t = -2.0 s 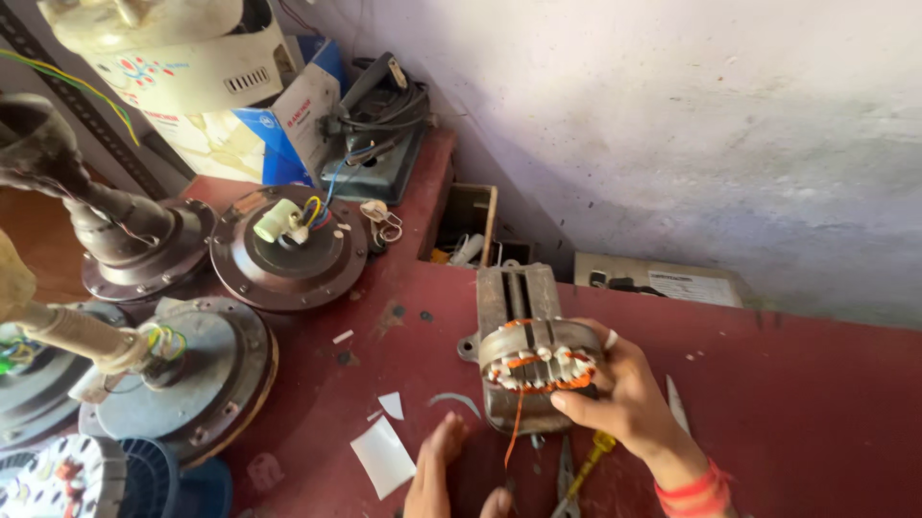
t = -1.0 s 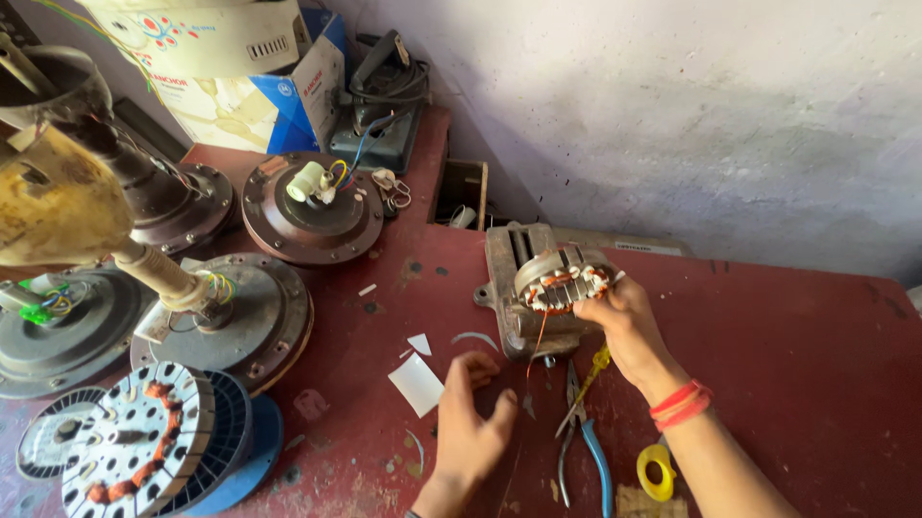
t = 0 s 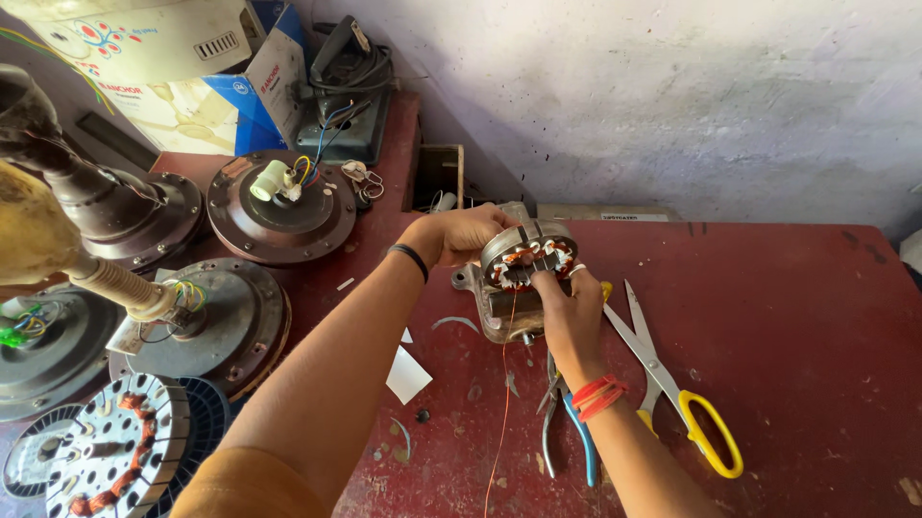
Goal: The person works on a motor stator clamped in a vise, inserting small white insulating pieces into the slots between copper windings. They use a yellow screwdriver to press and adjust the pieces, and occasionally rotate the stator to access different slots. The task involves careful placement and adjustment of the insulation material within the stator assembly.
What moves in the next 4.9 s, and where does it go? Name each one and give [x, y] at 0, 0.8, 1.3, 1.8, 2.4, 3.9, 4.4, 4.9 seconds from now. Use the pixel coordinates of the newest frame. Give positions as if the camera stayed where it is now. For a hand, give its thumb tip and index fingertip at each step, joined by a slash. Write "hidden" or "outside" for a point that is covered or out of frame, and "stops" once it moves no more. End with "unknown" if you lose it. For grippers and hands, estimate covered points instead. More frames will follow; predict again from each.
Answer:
yellow screwdriver: [605, 292] [605, 292] [605, 292] [605, 292] [574, 331] [561, 379] stops
left hand: [524, 259]/[534, 251] [529, 253]/[534, 249] [484, 260]/[497, 232] [518, 297]/[524, 251] [525, 302]/[527, 251] [530, 298]/[522, 252] stops
right hand: [540, 275]/[540, 280] [543, 287]/[535, 274] [541, 337]/[583, 278] [555, 340]/[573, 296] [559, 368]/[563, 377] [536, 317]/[526, 265] [539, 318]/[535, 269] [556, 313]/[553, 295]

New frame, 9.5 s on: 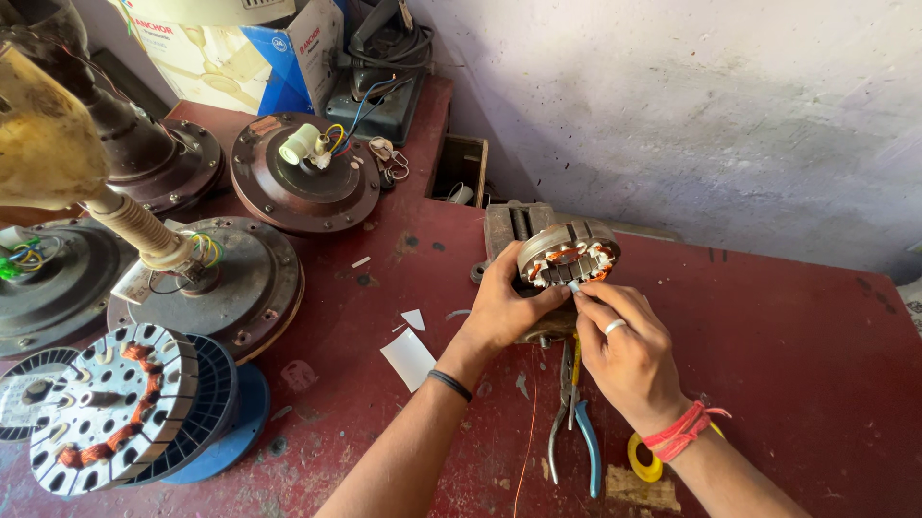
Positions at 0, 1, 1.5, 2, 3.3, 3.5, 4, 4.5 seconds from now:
yellow screwdriver: [576, 366] [576, 366] [576, 366] [576, 366] [576, 366] [576, 366] [576, 366] [583, 345]
small white insulating piece: [575, 286] [574, 284] [577, 288] [589, 293] [601, 276] [602, 276] [561, 358] [546, 372]
left hand: [566, 292]/[552, 256] [569, 292]/[553, 257] [569, 291]/[555, 247] [572, 299]/[565, 248] [576, 289]/[568, 251] [577, 287]/[563, 255] [571, 289]/[566, 235] [567, 288]/[559, 236]
right hand: [584, 313]/[581, 297] [581, 313]/[579, 296] [582, 316]/[578, 295] [591, 304]/[598, 293] [597, 295]/[615, 291] [597, 293]/[613, 292] [549, 387]/[557, 350] [576, 367]/[585, 375]

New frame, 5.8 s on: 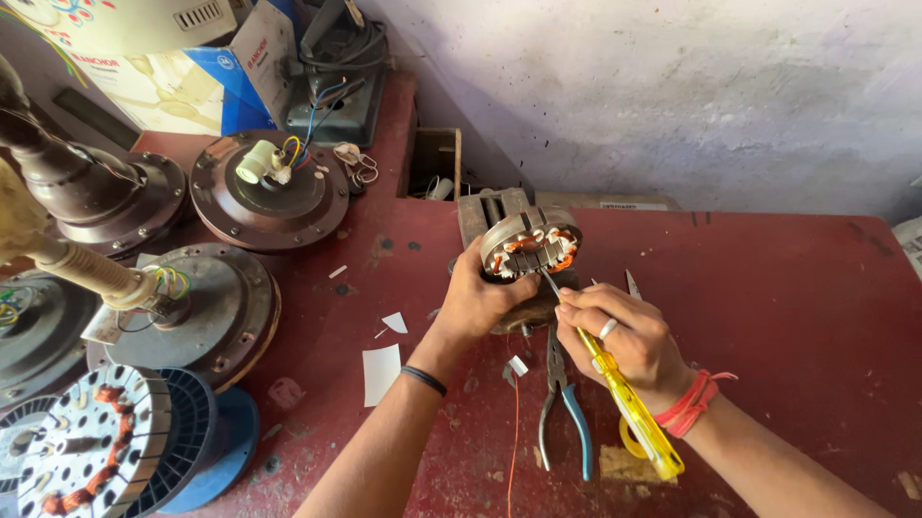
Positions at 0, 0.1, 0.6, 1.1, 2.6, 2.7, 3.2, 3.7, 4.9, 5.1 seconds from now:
yellow screwdriver: [617, 383] [621, 388] [643, 392] [648, 399] [602, 394] [602, 394] [611, 403] [591, 394] [653, 416] [676, 409]
right hand: [561, 319]/[568, 316] [563, 317]/[573, 316] [574, 327]/[578, 322] [578, 325]/[581, 318] [556, 321]/[557, 316] [559, 320]/[560, 316] [560, 325]/[559, 318] [552, 311]/[560, 318] [577, 333]/[577, 326] [584, 329]/[590, 330]

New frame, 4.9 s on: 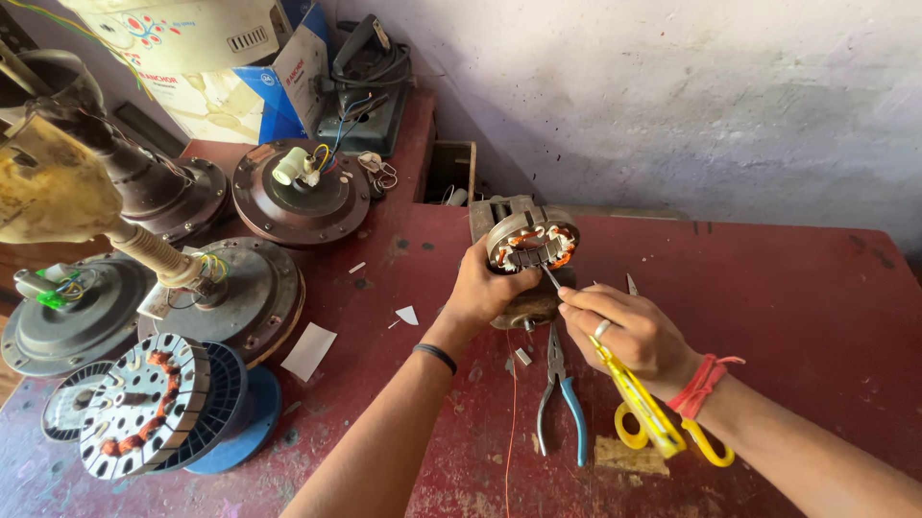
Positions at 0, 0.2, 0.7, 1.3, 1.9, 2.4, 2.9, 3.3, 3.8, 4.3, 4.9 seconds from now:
yellow screwdriver: [621, 374] [643, 370] [723, 380] [582, 336] hidden hidden hidden hidden hidden hidden hidden
small white insulating piece: [523, 357] [523, 357] [523, 357] [523, 357] [556, 302] [544, 274] [552, 275] [549, 270] [542, 267] stops
right hand: [569, 315]/[568, 308] [575, 312]/[580, 312] [631, 309]/[635, 310] [564, 363]/[579, 348] [557, 314]/[552, 309] [549, 277]/[546, 273] [548, 283]/[554, 267] [552, 280]/[557, 265] [548, 278]/[549, 266] stops

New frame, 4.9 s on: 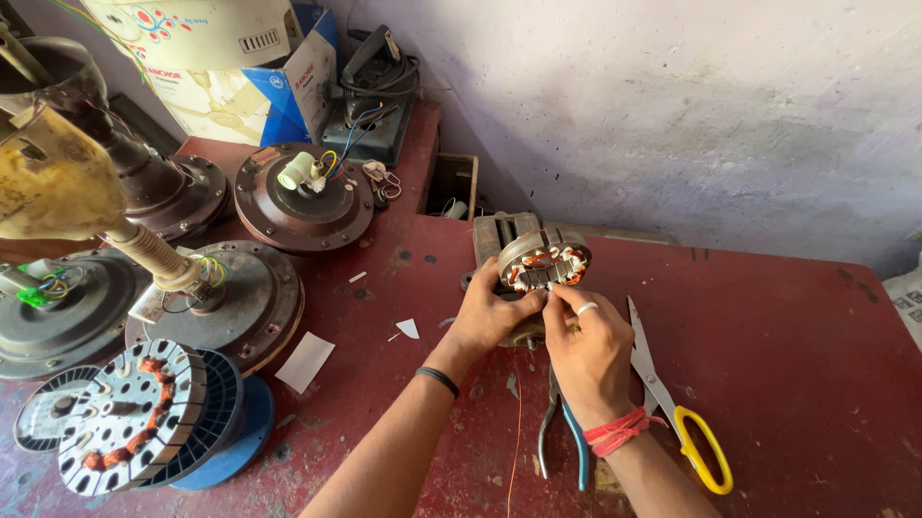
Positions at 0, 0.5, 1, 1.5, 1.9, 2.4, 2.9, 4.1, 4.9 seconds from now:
right hand: [553, 299]/[557, 285] [551, 296]/[558, 289] [544, 291]/[556, 289] [541, 290]/[553, 289] [546, 292]/[552, 288] [550, 290]/[554, 282] [555, 291]/[571, 281] [576, 286]/[594, 254] [554, 278]/[554, 253]

